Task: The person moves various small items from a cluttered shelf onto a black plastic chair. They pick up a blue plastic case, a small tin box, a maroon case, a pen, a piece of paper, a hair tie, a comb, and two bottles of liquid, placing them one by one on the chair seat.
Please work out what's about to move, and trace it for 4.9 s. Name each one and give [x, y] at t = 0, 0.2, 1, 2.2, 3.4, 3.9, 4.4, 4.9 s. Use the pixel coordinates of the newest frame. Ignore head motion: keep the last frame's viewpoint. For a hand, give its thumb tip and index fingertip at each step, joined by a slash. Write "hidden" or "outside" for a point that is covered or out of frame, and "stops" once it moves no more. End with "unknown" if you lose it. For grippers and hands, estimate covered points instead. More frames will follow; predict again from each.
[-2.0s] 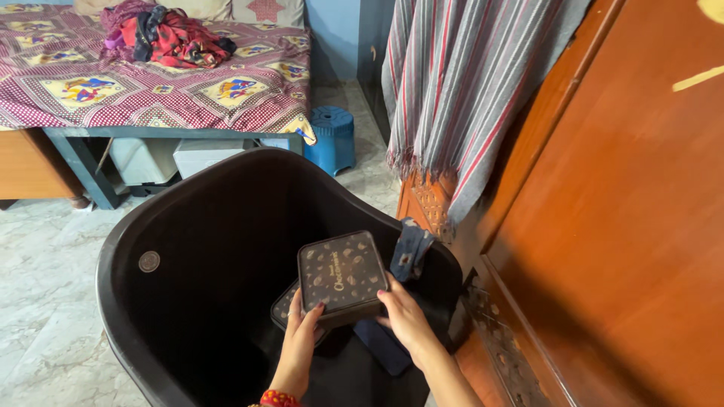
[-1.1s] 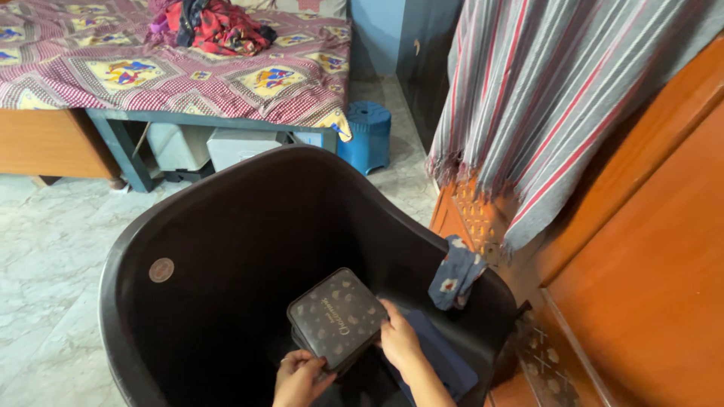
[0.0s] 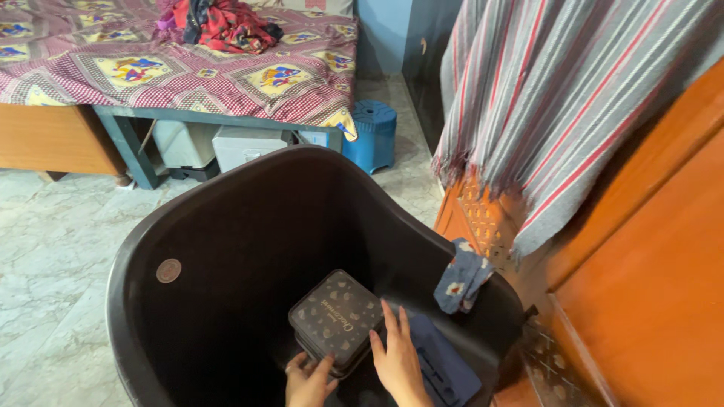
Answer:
left hand: [329, 357]/[304, 355] [327, 356]/[296, 356] outside/[369, 358] unknown
right hand: [373, 334]/[386, 301] [387, 365]/[404, 333] outside unknown

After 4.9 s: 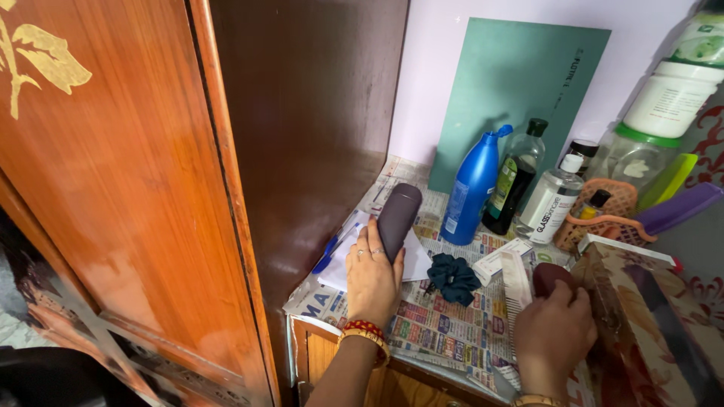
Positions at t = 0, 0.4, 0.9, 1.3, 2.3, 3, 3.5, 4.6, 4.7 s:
grey-purple glasses case: [396, 220] [391, 219] [376, 221] [380, 224] [375, 224] [398, 219] [388, 221] [94, 285] [23, 316]
maroon glasses case: [553, 289] [551, 288] [448, 254] [412, 242] [402, 237] [372, 246] [356, 251] outside outside
left hand: [401, 250]/[368, 218] [396, 248]/[357, 215] [396, 250]/[353, 219] [392, 242]/[368, 232] [404, 255]/[373, 226] [388, 247]/[394, 244] [378, 251]/[376, 250] [17, 382]/[100, 358] outside/[44, 376]
right hand: [542, 299]/[562, 283] [533, 298]/[565, 276] [443, 272]/[472, 245] [406, 257]/[445, 237] [407, 259]/[423, 235] [404, 259]/[419, 229] [393, 258]/[410, 228] [101, 360]/[137, 300] [34, 380]/[72, 322]

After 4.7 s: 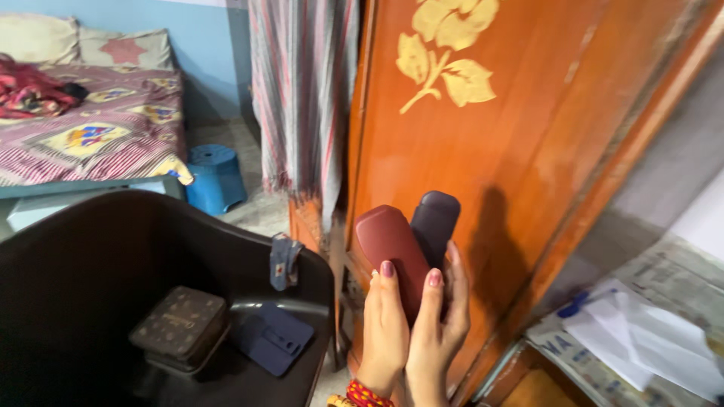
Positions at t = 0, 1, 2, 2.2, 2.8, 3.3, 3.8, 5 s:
flat blue plastic case: [274, 338] [274, 338] [274, 338] [272, 314] [271, 313] [261, 302] [268, 307] [268, 307]
grey-purple glasses case: [432, 231] hidden hidden [221, 350] [207, 353] [202, 352] [207, 351] [210, 370]
maroon glasses case: [395, 257] [249, 327] [226, 361] [238, 355] [233, 341] [235, 341] [240, 342] [233, 368]
left hand: [384, 268]/[408, 272] [257, 335]/[247, 344] [232, 364]/[210, 372] [234, 365]/[208, 366] [247, 355]/[216, 346] [248, 364]/[218, 346] [249, 364]/[222, 341] [325, 332]/[312, 307]
right hand: [436, 274]/[450, 248] [266, 331]/[266, 330] [260, 349]/[266, 351] [260, 342]/[279, 318] [274, 343]/[311, 306] [280, 327]/[290, 302] [291, 343]/[308, 313] [345, 331]/[358, 302]

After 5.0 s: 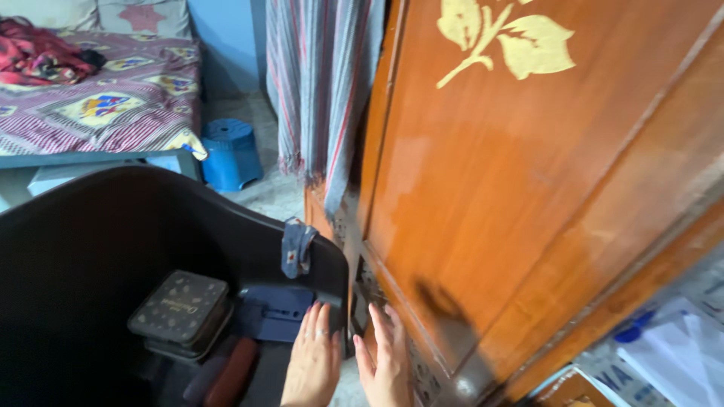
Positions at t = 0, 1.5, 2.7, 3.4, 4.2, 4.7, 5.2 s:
pair of blue-capped pens: [645, 322] [645, 322] [667, 310] [691, 281] [686, 320] [677, 308] [683, 307]
white paper sheets: [681, 356] [681, 356] [681, 356] [681, 356] [681, 356] [692, 350] [688, 336]
left hand: [335, 335]/[322, 306] outside [650, 325]/[639, 311] [704, 313]/[669, 301] [663, 326]/[646, 322] [643, 319]/[632, 319] [667, 325]/[636, 304]
right hand: [359, 339]/[375, 306] outside outside outside [703, 383]/outside outside [689, 333]/[688, 326]

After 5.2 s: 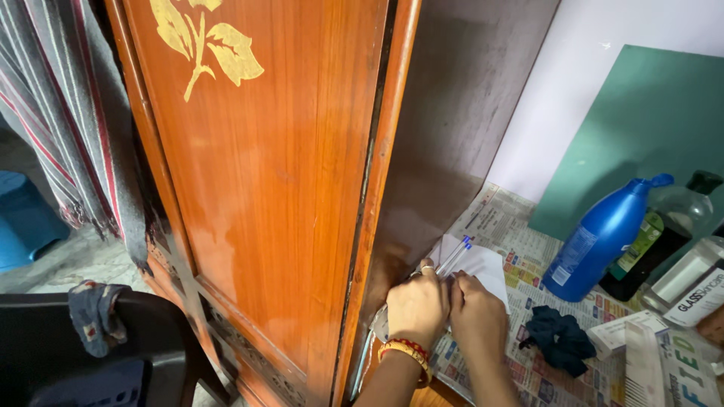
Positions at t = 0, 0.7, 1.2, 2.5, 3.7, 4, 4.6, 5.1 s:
left hand: [442, 280]/[424, 268] [439, 279]/[426, 268] [440, 280]/[427, 268] [434, 280]/[414, 259] [428, 285]/[412, 261] [427, 278]/[413, 264] [434, 278]/[429, 259] [433, 280]/[425, 262]
right hand: [454, 281]/[456, 274] [451, 291]/[455, 290] [472, 274]/[478, 269] [458, 289]/[459, 292] [454, 307]/[463, 302] [455, 310]/[469, 307] [440, 313]/[454, 299] [457, 303]/[457, 288]

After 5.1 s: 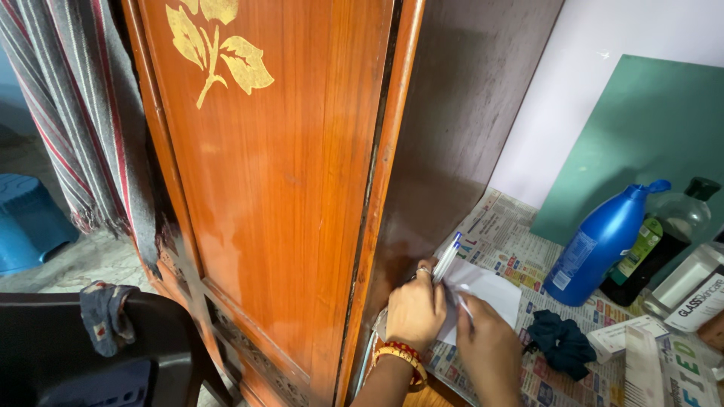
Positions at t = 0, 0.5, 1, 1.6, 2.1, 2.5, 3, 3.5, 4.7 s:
pair of blue-capped pens: [446, 260] [446, 263] [439, 258] [448, 265] [432, 259] [438, 254] [440, 260] [467, 279] [445, 283]
white paper sheets: [478, 294] [485, 289] [477, 291] [482, 295] [474, 284] [480, 277] [485, 284] [500, 277] [474, 270]
left hand: [437, 285]/[429, 266] [435, 288]/[424, 273] [437, 283]/[445, 261] [445, 285]/[445, 269] [451, 275]/[448, 293] [447, 284]/[450, 286] [442, 289]/[447, 282] [458, 300]/[443, 271] [435, 303]/[426, 289]
right hand: [461, 308]/[461, 293] [515, 297]/[528, 285] [478, 306]/[488, 288] [467, 320]/[471, 291] [468, 314]/[464, 283] [467, 301]/[484, 280] [502, 305]/[527, 291] [516, 309]/[533, 297] [506, 301]/[506, 290]

